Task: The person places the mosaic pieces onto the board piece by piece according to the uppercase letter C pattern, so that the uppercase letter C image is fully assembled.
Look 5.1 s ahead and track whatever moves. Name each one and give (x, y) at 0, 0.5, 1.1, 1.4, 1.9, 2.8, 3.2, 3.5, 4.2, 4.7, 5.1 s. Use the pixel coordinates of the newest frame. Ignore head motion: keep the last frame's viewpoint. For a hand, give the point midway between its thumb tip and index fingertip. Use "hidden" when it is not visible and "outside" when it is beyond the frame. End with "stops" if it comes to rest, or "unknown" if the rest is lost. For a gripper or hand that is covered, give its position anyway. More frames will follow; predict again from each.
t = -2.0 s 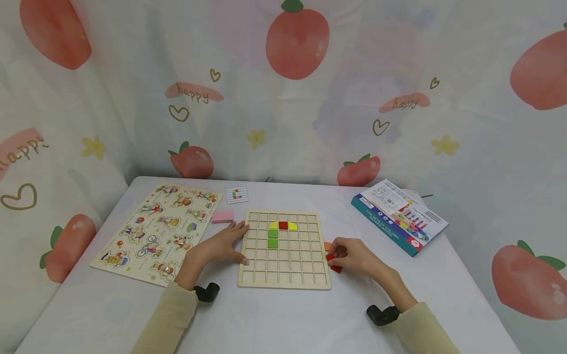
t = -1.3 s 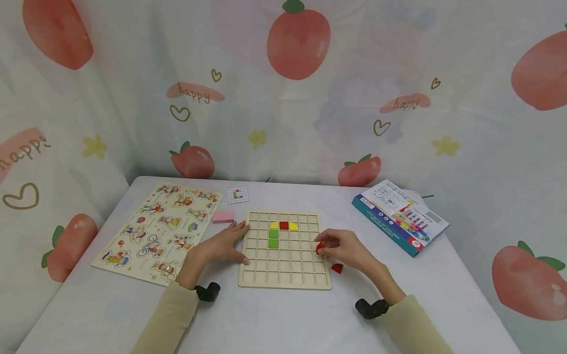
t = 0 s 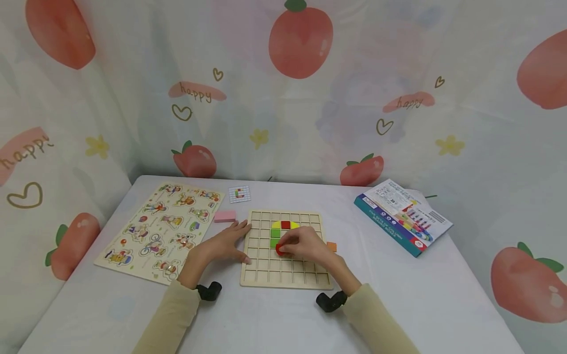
orange square mosaic piece: (331, 247) (331, 247) (331, 247) hidden hidden (333, 250) (330, 247) (320, 246) (298, 251) (289, 253) (285, 253)
right hand: (289, 247) (286, 250) (287, 250) (299, 248) (331, 242) (339, 247) (336, 243) (330, 242) (309, 249) (299, 252) (296, 253)

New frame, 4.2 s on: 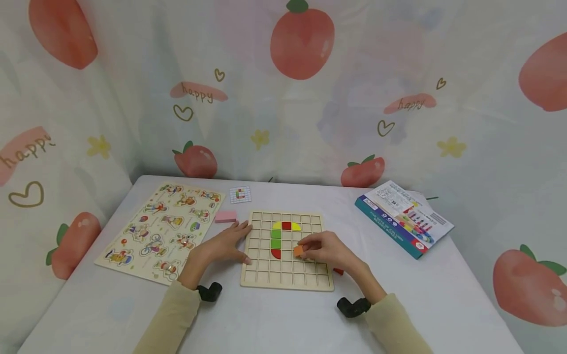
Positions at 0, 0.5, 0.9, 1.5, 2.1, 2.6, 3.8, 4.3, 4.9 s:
orange square mosaic piece: (299, 252) (290, 254) stops
red quarter-circle mosaic piece: (339, 270) (339, 270) (339, 270) (339, 270) (339, 270) (339, 270) (340, 266) (339, 263) (329, 258)
right hand: (309, 250) (299, 253) (297, 254) (303, 250) (329, 251) (344, 261) (349, 264) (347, 262) (335, 257)

